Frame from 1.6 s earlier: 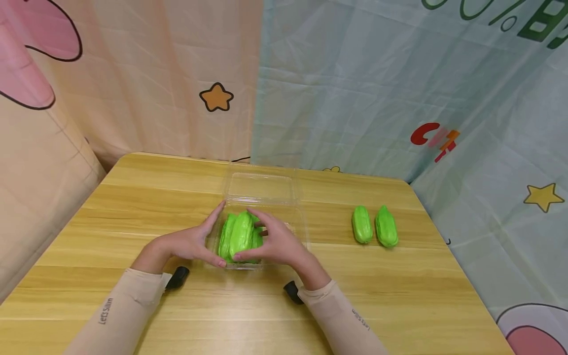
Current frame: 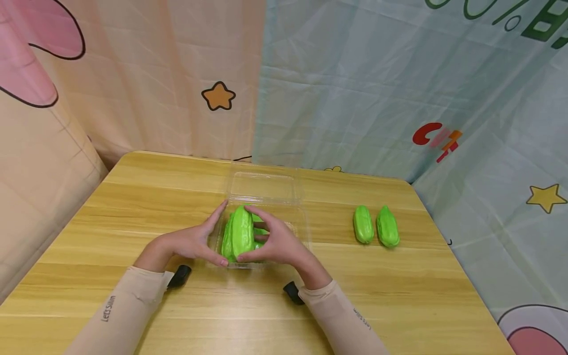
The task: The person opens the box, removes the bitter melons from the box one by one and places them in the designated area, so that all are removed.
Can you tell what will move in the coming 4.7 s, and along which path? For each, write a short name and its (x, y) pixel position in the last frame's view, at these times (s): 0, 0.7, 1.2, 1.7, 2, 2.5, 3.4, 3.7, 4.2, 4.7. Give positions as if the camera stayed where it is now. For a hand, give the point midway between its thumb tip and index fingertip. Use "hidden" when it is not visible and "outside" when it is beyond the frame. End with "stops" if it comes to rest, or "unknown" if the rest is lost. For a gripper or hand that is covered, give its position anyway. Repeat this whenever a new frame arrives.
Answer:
green bitter melon: (242, 232) (257, 224) (266, 219) (280, 213) (294, 208) (318, 207) (340, 217) (342, 218) (347, 220) (348, 220)
right hand: (237, 232) (252, 224) (262, 220) (277, 214) (291, 208) (316, 207) (338, 210) (341, 211) (344, 213) (346, 213)

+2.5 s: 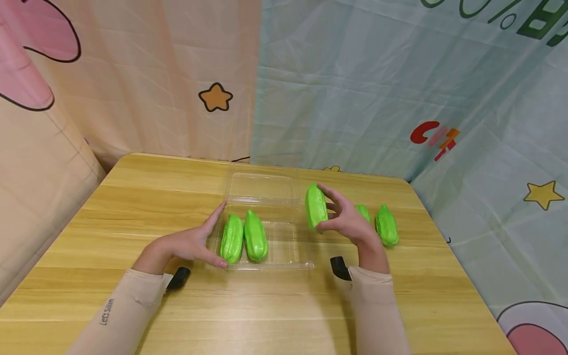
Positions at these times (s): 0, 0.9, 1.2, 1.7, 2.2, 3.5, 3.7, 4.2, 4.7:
green bitter melon: (316, 207) (338, 217) (341, 218) (345, 220) (347, 220) (349, 214) (349, 215) (352, 219) (352, 219)
right hand: (315, 207) (337, 209) (340, 211) (343, 212) (344, 212) (352, 209) (350, 205) (337, 192) (309, 197)

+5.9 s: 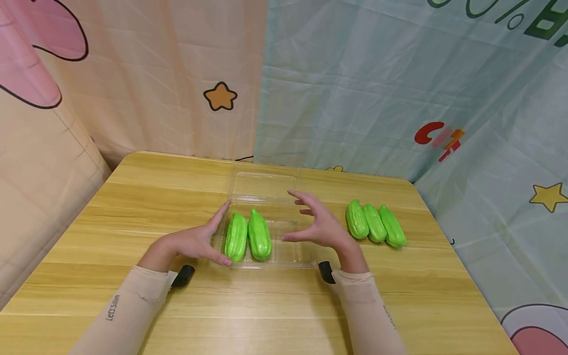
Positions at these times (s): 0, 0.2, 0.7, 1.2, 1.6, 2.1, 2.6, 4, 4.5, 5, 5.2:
green bitter melon: (259, 236) (259, 236) (259, 236) (259, 236) (260, 236) (259, 235) (260, 235) (266, 228) (277, 219) (287, 214) (292, 212)
right hand: (283, 215) (277, 219) (262, 231) (253, 239) (252, 240) (251, 241) (251, 241) (259, 233) (270, 225) (282, 219) (287, 216)

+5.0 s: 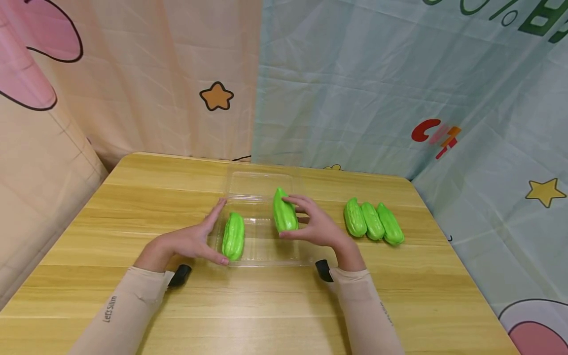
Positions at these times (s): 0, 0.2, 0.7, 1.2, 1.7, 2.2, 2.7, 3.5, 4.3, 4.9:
green bitter melon: (285, 213) (289, 211) (308, 205) (330, 208) (337, 213) (340, 214) stops
right hand: (279, 218) (285, 215) (304, 209) (326, 210) (332, 214) (335, 216) (335, 218) (333, 199) (300, 204) (276, 215)

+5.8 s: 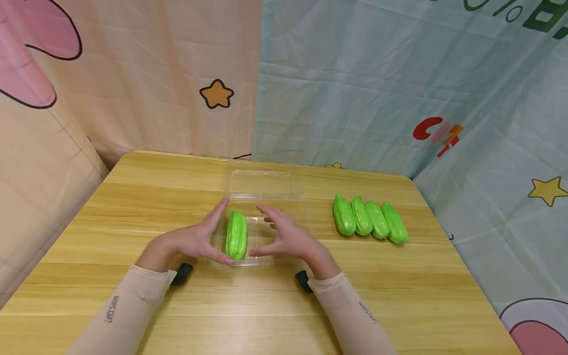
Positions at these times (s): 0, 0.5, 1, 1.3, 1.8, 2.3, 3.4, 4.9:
green bitter melon: (237, 236) (237, 236) (236, 235) (237, 234) (236, 236) (243, 230) (261, 218) (301, 208)
clear plastic clamshell box: hidden hidden hidden (266, 221) (266, 221) (265, 221) (252, 218) (245, 218)
right hand: (250, 229) (239, 235) (229, 235) (228, 235) (226, 238) (231, 231) (256, 219) (299, 207)

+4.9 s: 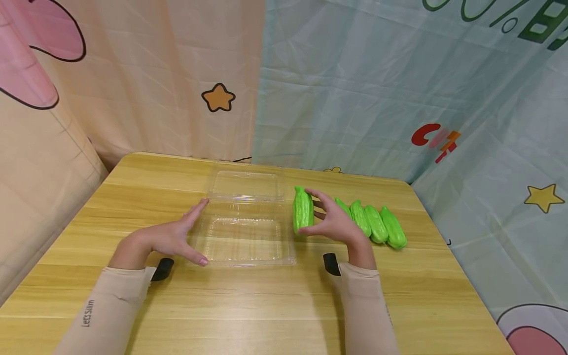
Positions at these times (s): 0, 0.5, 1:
green bitter melon: (303, 211) (316, 215) (322, 220)
right hand: (299, 211) (311, 213) (318, 217)

